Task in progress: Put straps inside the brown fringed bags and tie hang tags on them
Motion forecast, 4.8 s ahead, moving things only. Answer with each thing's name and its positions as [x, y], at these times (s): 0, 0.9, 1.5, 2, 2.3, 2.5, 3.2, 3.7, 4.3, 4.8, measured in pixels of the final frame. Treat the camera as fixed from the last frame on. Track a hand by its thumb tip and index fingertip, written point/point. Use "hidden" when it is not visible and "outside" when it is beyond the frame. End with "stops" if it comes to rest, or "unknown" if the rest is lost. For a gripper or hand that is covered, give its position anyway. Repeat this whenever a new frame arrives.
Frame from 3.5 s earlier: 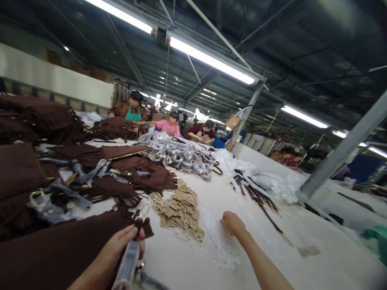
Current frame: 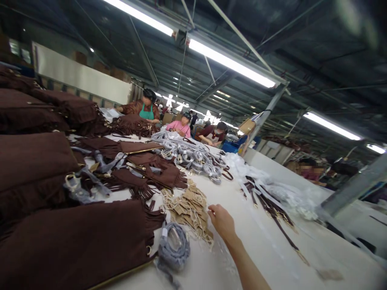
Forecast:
brown fringed zipper bag: [82, 242] [77, 250] [86, 255] [79, 256] [87, 250] [88, 248] [84, 245] [88, 242] [82, 247] [80, 246]
right hand: [211, 211]/[208, 212] [179, 209]/[176, 215] outside [143, 229]/[139, 226] [175, 244]/[175, 243] unknown

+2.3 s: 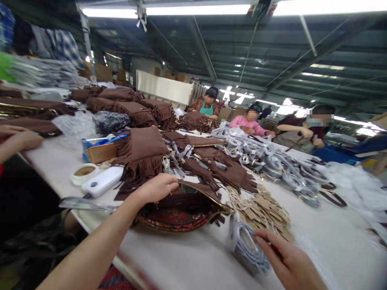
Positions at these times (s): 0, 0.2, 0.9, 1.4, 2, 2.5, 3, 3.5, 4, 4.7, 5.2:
coiled strap in gray wrapping: [250, 246] [250, 246] [250, 246] [250, 246] [250, 246] [245, 244] [249, 245] [231, 251] [215, 240] [219, 246] [218, 251]
brown fringed zipper bag: [180, 208] [180, 207] [180, 203] [182, 203] [174, 204] [172, 203] [171, 207] stops
left hand: [178, 185]/[172, 192] [180, 190]/[175, 196] [148, 223]/[158, 213] [149, 210]/[157, 218] [157, 215]/[160, 220] [153, 218]/[159, 221] [209, 244]/[221, 230] [242, 236]/[246, 235] [218, 207]/[221, 214] [227, 224]/[234, 215] [225, 210]/[222, 219]

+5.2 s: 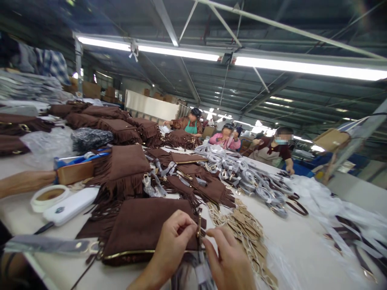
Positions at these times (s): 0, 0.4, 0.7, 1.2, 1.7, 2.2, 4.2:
coiled strap in gray wrapping: [192, 275] outside outside hidden hidden hidden hidden
brown fringed zipper bag: [148, 228] [148, 228] [148, 228] [160, 235] [164, 229] [163, 229] [153, 220]
left hand: [198, 227]/[196, 238] [192, 226]/[193, 235] [160, 252]/[168, 221] [130, 223]/[123, 233] [125, 222]/[133, 215] [122, 227]/[128, 231] [128, 237]/[131, 238]
right hand: [204, 239]/[202, 242] [182, 243]/[177, 248] [173, 245]/[170, 253] [142, 264]/[137, 278] [140, 240]/[138, 252] [133, 242]/[134, 250] [119, 236]/[123, 247]

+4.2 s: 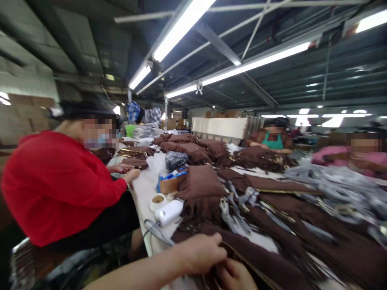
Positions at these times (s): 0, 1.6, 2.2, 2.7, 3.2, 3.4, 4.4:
brown fringed zipper bag: [242, 259] [259, 269] [264, 268] [256, 260] [248, 253] [265, 269] [260, 269]
left hand: [214, 265]/[217, 268] [219, 269]/[226, 266] [225, 254]/[232, 263] unknown
right hand: [207, 258]/[211, 274] [222, 250]/[222, 261] [225, 239]/[228, 250] unknown

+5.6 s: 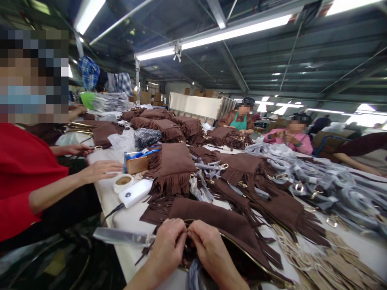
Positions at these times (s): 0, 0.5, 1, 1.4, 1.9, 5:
brown fringed zipper bag: [218, 236] [210, 241] [209, 242] [202, 231] [207, 237] [199, 265]
left hand: [184, 230]/[184, 242] [173, 239]/[183, 232] [182, 234]/[193, 227] [173, 251]/[191, 249] [162, 243]/[184, 239] outside

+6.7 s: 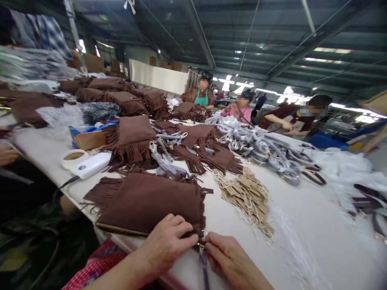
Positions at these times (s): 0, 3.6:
left hand: [192, 243]/[199, 238] [86, 217]/[97, 215]

